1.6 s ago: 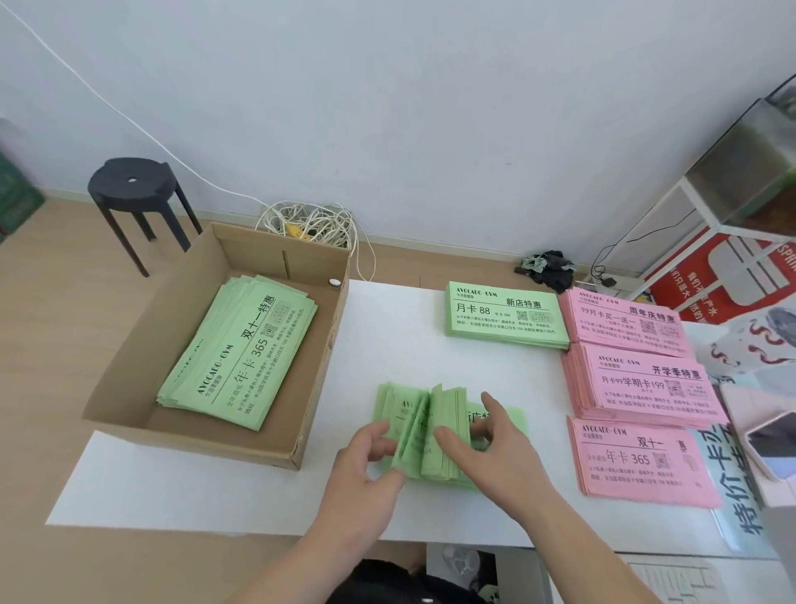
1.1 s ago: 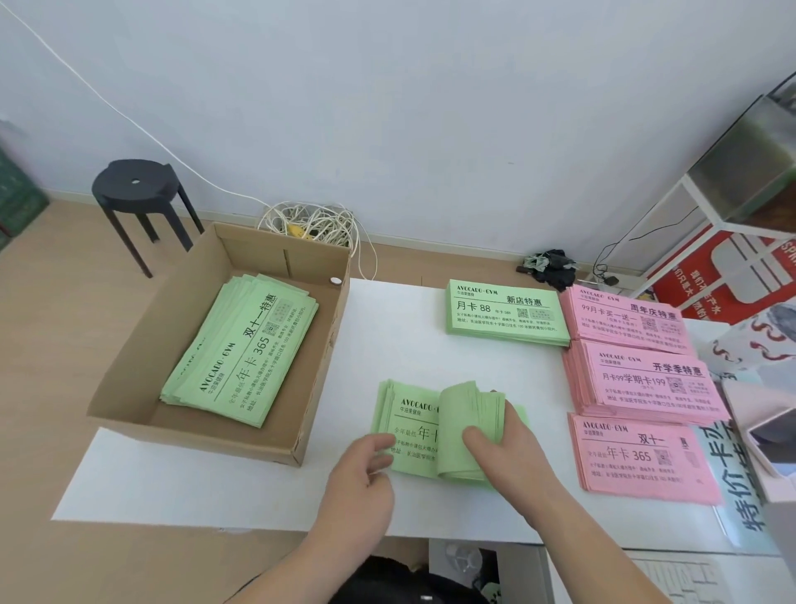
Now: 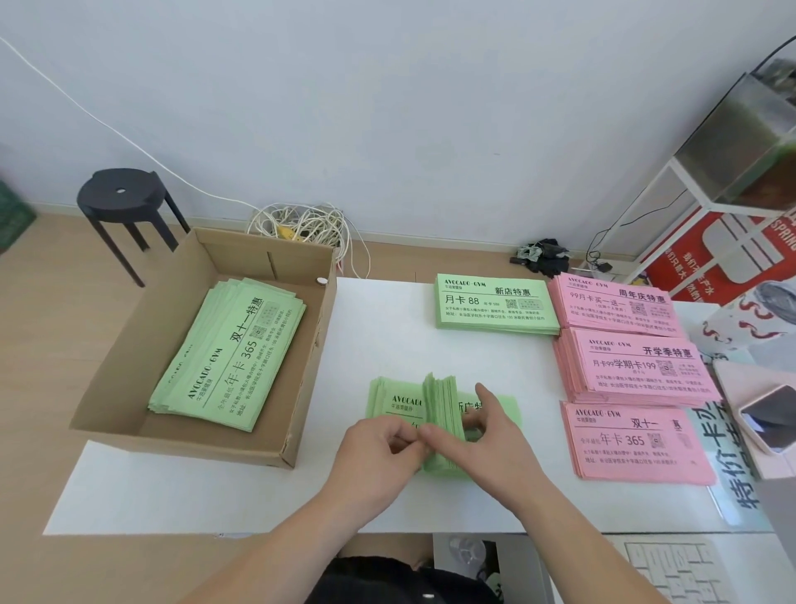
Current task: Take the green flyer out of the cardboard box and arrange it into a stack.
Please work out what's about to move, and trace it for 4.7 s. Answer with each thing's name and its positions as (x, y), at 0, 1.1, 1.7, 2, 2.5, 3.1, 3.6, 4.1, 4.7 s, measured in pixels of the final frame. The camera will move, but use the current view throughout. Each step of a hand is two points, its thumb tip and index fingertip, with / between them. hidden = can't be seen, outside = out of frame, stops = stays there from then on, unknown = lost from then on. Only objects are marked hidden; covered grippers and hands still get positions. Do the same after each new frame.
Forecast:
green 月卡88 flyer bundle: (448, 421) (458, 424) (448, 417) (450, 418) (448, 422) (446, 421) (446, 422) (443, 420) (471, 416)
left hand: (427, 441)/(422, 449) (377, 442)/(368, 409) (442, 451)/(428, 409) (435, 442)/(434, 420) (394, 442)/(388, 411) (385, 444)/(365, 399) (388, 447)/(389, 419) (420, 430)/(422, 406) (412, 403)/(415, 387)
right hand: (428, 426)/(479, 380) (446, 420)/(475, 381) (436, 417)/(476, 380) (443, 413)/(476, 381) (438, 421)/(477, 382) (435, 419)/(477, 380) (438, 418)/(479, 380) (438, 410)/(473, 379) (517, 434)/(522, 405)

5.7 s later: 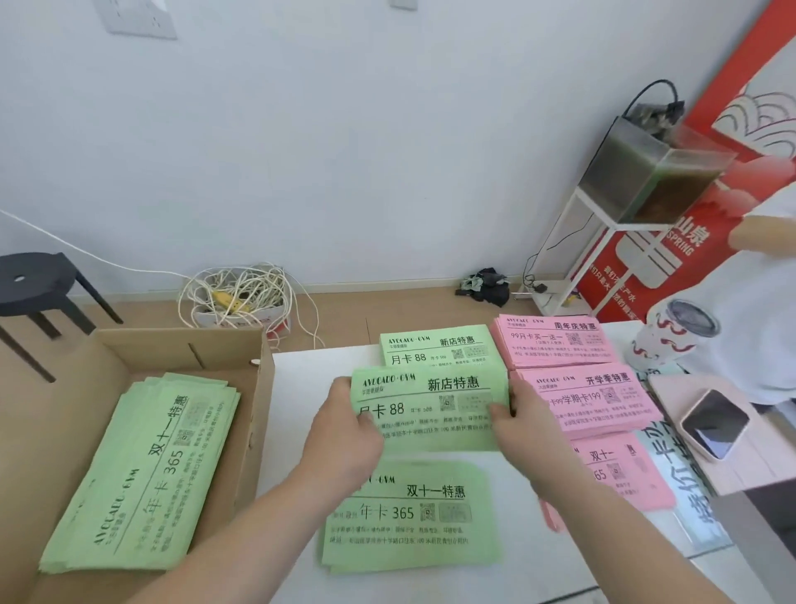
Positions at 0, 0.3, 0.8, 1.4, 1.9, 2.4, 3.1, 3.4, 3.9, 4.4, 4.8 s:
green 月卡88 flyer bundle: (430, 407) (437, 357) (444, 342) (428, 350) (439, 348) (444, 353) stops
green 年卡365 flyer bundle: (410, 516) (410, 516) (410, 516) (410, 516) (410, 516) (410, 516) (408, 508) (406, 498) stops
left hand: (361, 411)/(372, 391) (380, 365)/(391, 341) (404, 346)/(396, 325) (415, 374)/(388, 323) (419, 383)/(424, 305) (424, 373)/(400, 314) (366, 530)/(361, 479) (392, 597)/(395, 512) (358, 590)/(354, 532) (354, 565)/(346, 535) outside/(429, 561)
right hand: (494, 407)/(487, 391) (498, 352)/(492, 342) (490, 337)/(493, 315) (444, 383)/(421, 315) (452, 380)/(434, 302) (443, 374)/(437, 306) (393, 488)/(429, 456) (394, 503)/(431, 458) (406, 501)/(429, 470) (399, 505)/(434, 464) (400, 512)/(431, 467)

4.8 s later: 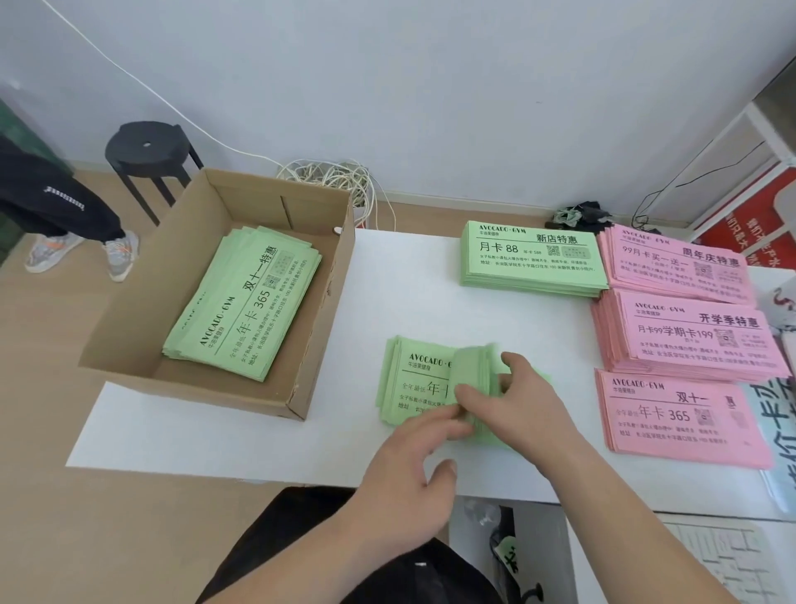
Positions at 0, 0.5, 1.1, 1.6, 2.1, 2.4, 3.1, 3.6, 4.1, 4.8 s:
green 年卡365 flyer bundle: (458, 386) (461, 384) (454, 384) (457, 382) (477, 381) (470, 388) (468, 373) (521, 320) (518, 320) (533, 323)
left hand: (449, 457)/(481, 427) (449, 423)/(449, 375) (420, 419)/(432, 370) (391, 423)/(399, 386) (442, 382)/(450, 368) (416, 381)/(422, 352) (414, 389)/(414, 359) (466, 313)/(460, 285) (474, 359)/(454, 301) (465, 346)/(467, 312)
right hand: (459, 384)/(495, 358) (442, 371)/(500, 344) (440, 364)/(502, 340) (459, 369)/(502, 344) (464, 347)/(496, 338) (516, 380)/(535, 348) (519, 389)/(524, 352) (576, 329)/(589, 297) (514, 369)/(516, 320) (477, 313)/(477, 295)

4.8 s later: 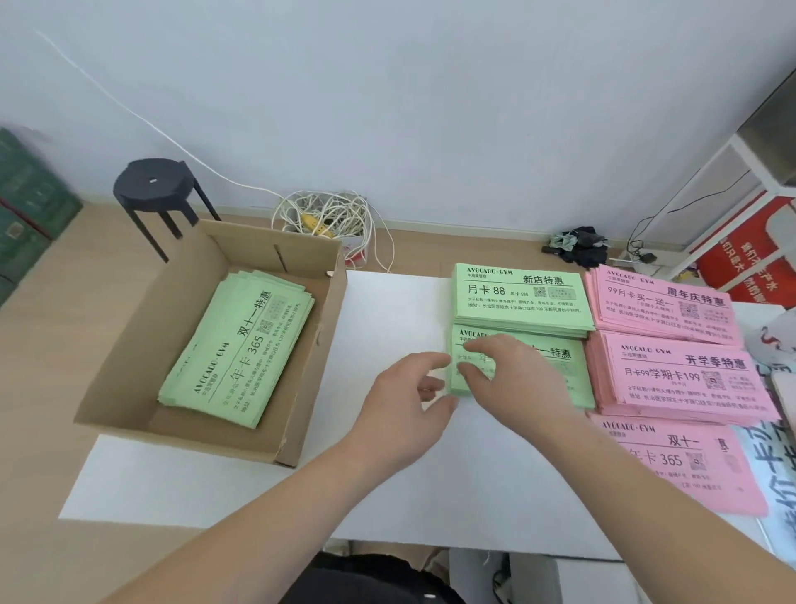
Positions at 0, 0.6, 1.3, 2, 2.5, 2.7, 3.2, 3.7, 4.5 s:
thick green 年卡365 flyer stack: (239, 347) (259, 345) (279, 357) (280, 312) (430, 412) (480, 465) (463, 466) (472, 460) (469, 459)
left hand: (450, 397)/(452, 363) (224, 367)/(207, 352) (269, 376)/(222, 338) (219, 329)/(223, 292) (390, 418)/(413, 362) (452, 466)/(478, 402) (421, 443)/(420, 395) (416, 507)/(414, 461) (446, 560)/(452, 487)
right hand: (464, 361)/(464, 342) (287, 323)/(280, 313) (277, 308)/(271, 300) (296, 307)/(242, 255) (466, 397)/(448, 343) (518, 455)/(510, 391) (504, 451)/(509, 426) (456, 473)/(470, 443) (443, 469)/(482, 454)

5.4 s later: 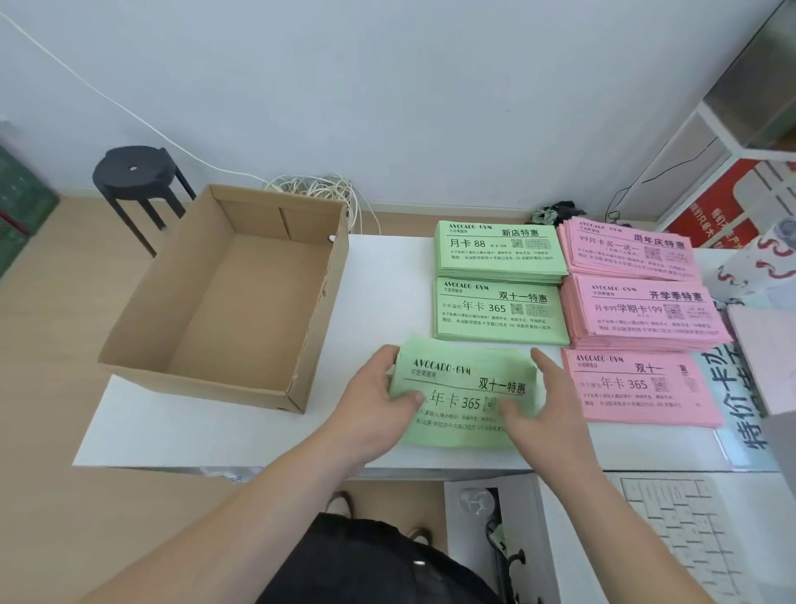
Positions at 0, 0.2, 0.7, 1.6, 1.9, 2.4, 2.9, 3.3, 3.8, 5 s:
thick green 年卡365 flyer stack: (460, 438) (460, 438) (460, 438) (460, 438) (460, 438) (460, 438) (460, 438) (460, 438) (450, 401) (460, 391)
thin green 年卡365 flyer bundle: (464, 391) (474, 388) (482, 368) (487, 296) (490, 301) (493, 297) (491, 304) (495, 306) (502, 308) (502, 308)
left hand: (414, 396)/(422, 365) (417, 383)/(436, 357) (411, 378)/(412, 366) (419, 296)/(423, 281) (418, 311)/(429, 292) (435, 299)/(437, 293) (457, 335)/(447, 302) (458, 331)/(449, 300) (382, 394)/(388, 370) (436, 447)/(454, 396)
right hand: (500, 401)/(529, 353) (514, 410)/(540, 355) (545, 383)/(548, 360) (548, 307)/(554, 285) (547, 318)/(546, 285) (555, 302)/(559, 271) (508, 332)/(506, 295) (516, 334)/(514, 304) (453, 377)/(457, 354) (428, 370)/(475, 345)

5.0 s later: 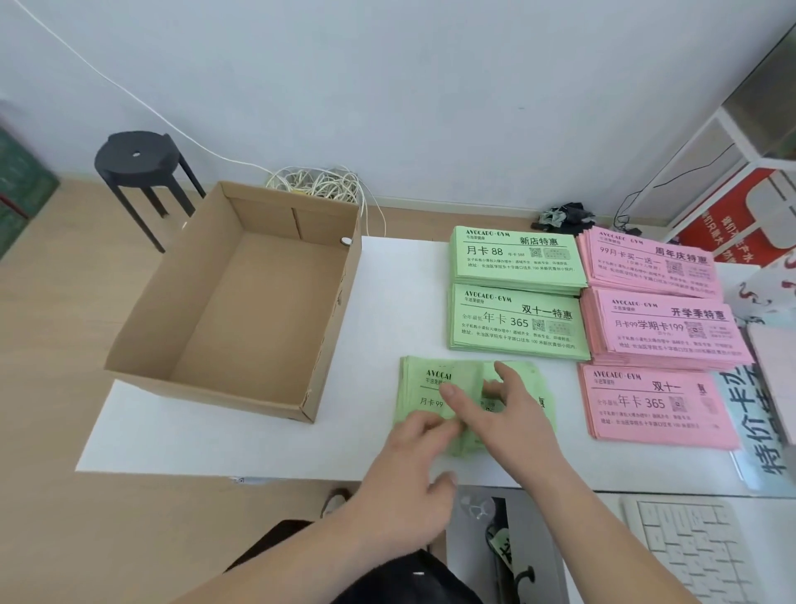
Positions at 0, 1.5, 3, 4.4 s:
left hand: (453, 468)/(472, 415) (460, 422)/(454, 432) (438, 402)/(415, 422) (423, 403)/(428, 371)
right hand: (447, 388)/(492, 360) (465, 390)/(495, 367) (468, 392)/(505, 361) (541, 421)/(549, 381)

